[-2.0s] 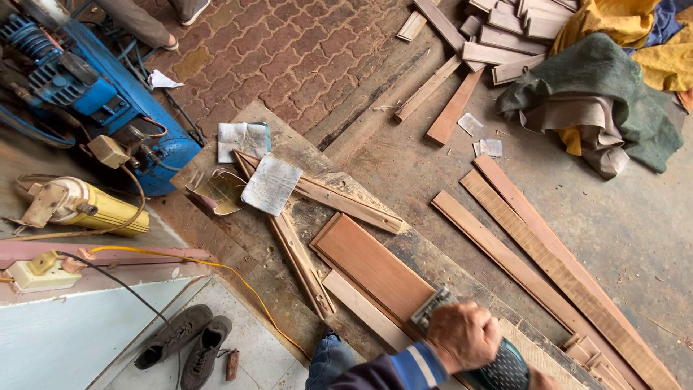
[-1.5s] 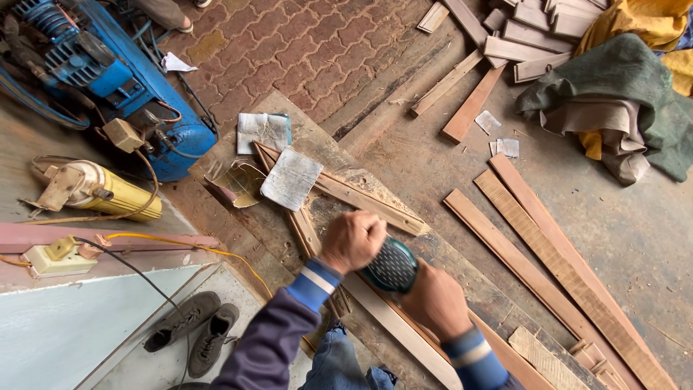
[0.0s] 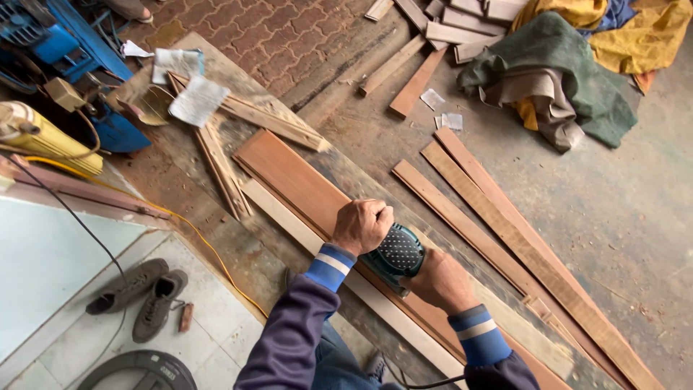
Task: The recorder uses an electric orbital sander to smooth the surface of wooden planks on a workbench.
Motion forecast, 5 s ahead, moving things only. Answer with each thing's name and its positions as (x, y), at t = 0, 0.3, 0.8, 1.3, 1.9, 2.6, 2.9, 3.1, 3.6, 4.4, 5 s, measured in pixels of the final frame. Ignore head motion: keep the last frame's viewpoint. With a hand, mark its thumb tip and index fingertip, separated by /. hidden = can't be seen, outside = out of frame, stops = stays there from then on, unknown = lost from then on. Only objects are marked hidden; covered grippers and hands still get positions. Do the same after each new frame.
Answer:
teal and black electric orbital sander: (394, 251) (463, 316) (506, 363) (470, 343) (437, 315) (405, 274) (391, 257) (380, 246) (339, 209) (291, 175) (296, 204)
left hand: (388, 207)/(381, 219) (454, 268)/(445, 285) (514, 320)/(497, 329) (468, 302)/(461, 311) (432, 274)/(424, 283) (397, 230)/(392, 240) (383, 212)/(377, 224) (371, 201)/(365, 213) (329, 165)/(325, 177) (281, 134)/(276, 150) (292, 163)/(290, 174)
right hand: (403, 279)/(417, 263) (465, 343)/(479, 327) (504, 388)/(516, 375) (470, 370)/(481, 337) (440, 341)/(453, 320) (414, 302)/(425, 283) (400, 283)/(412, 265) (388, 272)/(400, 258) (346, 234)/(359, 218) (302, 199)/(319, 193) (306, 225)/(317, 223)

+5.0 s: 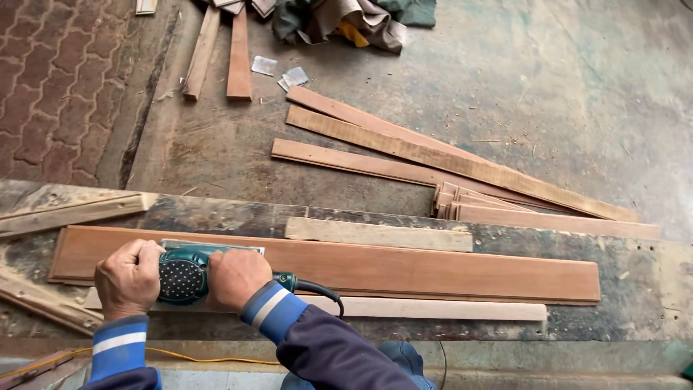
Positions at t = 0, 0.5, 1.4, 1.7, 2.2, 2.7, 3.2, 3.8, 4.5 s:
teal and black electric orbital sander: (188, 274) (316, 283) (601, 288) (599, 290) (557, 290) (520, 288) (495, 285) (445, 286) (415, 284)
left hand: (151, 241)/(160, 250) (289, 250)/(288, 258) (585, 269)/(579, 276) (583, 261)/(575, 276) (546, 265)/(542, 281) (499, 263)/(498, 281) (465, 255)/(466, 267) (409, 260)/(413, 273) (375, 256)/(382, 268)
right hand: (215, 284)/(225, 274) (344, 290)/(349, 284) (620, 299)/(598, 275) (618, 302)/(595, 282) (574, 303)/(557, 279) (537, 299)/(526, 279) (509, 303)/(498, 269) (466, 299)/(461, 276) (435, 298)/(435, 275)

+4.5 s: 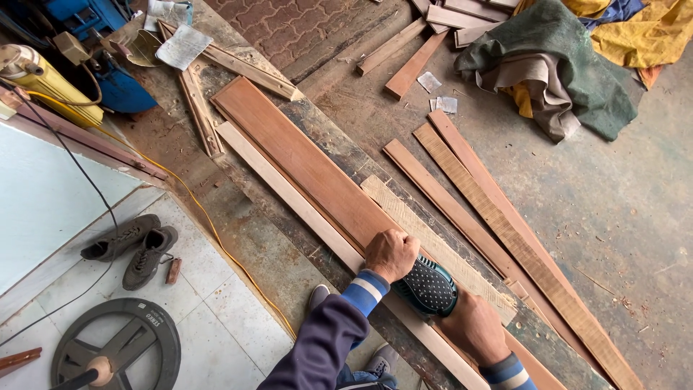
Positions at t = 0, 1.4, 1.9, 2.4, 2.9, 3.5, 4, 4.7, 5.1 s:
teal and black electric orbital sander: (426, 286) (396, 249) (368, 229) (351, 205) (319, 167) (298, 138) (276, 116) (257, 92) (274, 105)
left hand: (410, 236)/(407, 253) (384, 202)/(381, 219) (354, 186)/(350, 203) (338, 165)/(333, 176) (311, 137)/(308, 142) (293, 106)/(289, 114) (271, 75)/(270, 96) (251, 56)/(246, 77) (264, 63)/(263, 86)
right hand: (433, 311)/(448, 296) (401, 273)/(416, 252) (377, 255)/(392, 244) (359, 228)/(374, 214) (323, 187)/(335, 167) (299, 151)/(316, 139) (282, 134)/(295, 112) (266, 106)/(281, 99) (280, 121)/(297, 116)

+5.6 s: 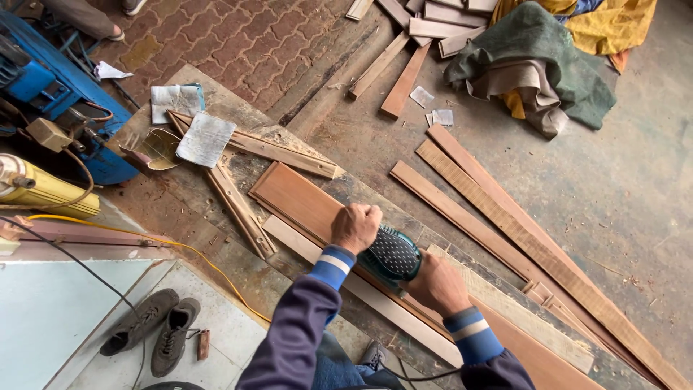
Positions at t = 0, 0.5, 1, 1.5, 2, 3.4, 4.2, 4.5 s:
teal and black electric orbital sander: (390, 255) (461, 297) (474, 306) (442, 288) (400, 262) (303, 197) (323, 240) (385, 274)
left hand: (370, 207)/(367, 227) (439, 247)/(435, 268) (458, 257)/(453, 272) (423, 239)/(420, 257) (380, 215)/(379, 233) (281, 158)/(274, 178) (308, 198)/(306, 208) (368, 227)/(363, 244)
right hand: (400, 281)/(413, 258) (468, 323)/(481, 305) (482, 333)/(491, 315) (453, 314)/(463, 295) (411, 288)/(423, 269) (316, 215)/(329, 202) (351, 265)/(357, 258) (411, 299)/(412, 288)

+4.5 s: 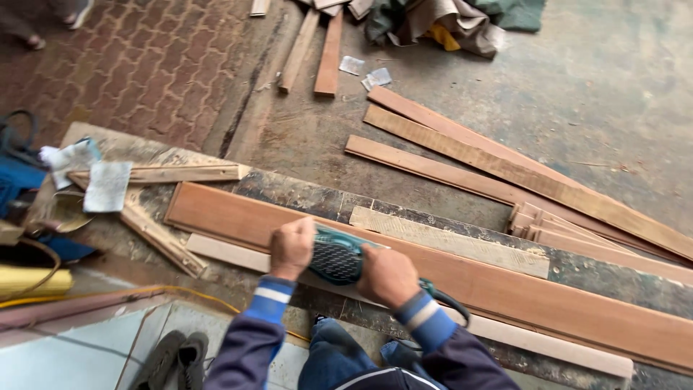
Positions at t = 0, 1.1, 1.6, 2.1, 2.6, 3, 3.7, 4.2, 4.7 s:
teal and black electric orbital sander: (338, 256) (468, 291) (423, 278) (381, 263) (343, 253) (309, 247) (343, 273) (499, 327) outside
left hand: (306, 218)/(311, 235) (442, 254)/(440, 271) (394, 242)/(393, 259) (348, 228)/(352, 246) (310, 215)/(316, 233) (277, 211)/(281, 227) (313, 240)/(316, 246) (473, 288)/(470, 289) outside
right hand: (368, 270)/(367, 260) (491, 308)/(489, 289) (445, 296)/(447, 271) (404, 283)/(412, 262) (363, 270)/(362, 237) (334, 265)/(339, 248) (379, 292)/(384, 283) (536, 355)/(530, 331) outside

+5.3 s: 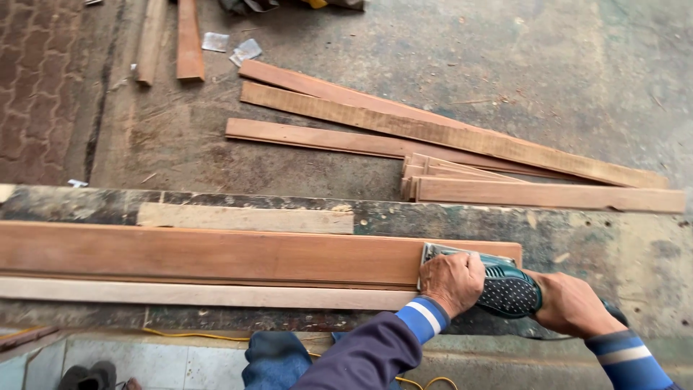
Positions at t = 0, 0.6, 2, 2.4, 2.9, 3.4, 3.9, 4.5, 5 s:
teal and black electric orbital sander: (499, 287) (450, 273) (331, 271) (299, 271) (266, 269) (237, 267) (202, 263) (157, 261) (122, 260)
left hand: (475, 253)/(470, 269) (416, 242)/(419, 258) (287, 244)/(297, 260) (256, 244)/(268, 261) (224, 243)/(235, 260) (199, 244)/(202, 255) (160, 237)/(169, 249) (110, 234)/(124, 246) (74, 227)/(95, 244)
right hand: (527, 306)/(512, 276) (479, 288)/(472, 260) (356, 284)/(355, 257) (326, 281)/(324, 257) (290, 283)/(292, 253) (260, 280)/(263, 253) (226, 274)/(228, 249) (190, 266)/(195, 251) (150, 267)/(151, 244)

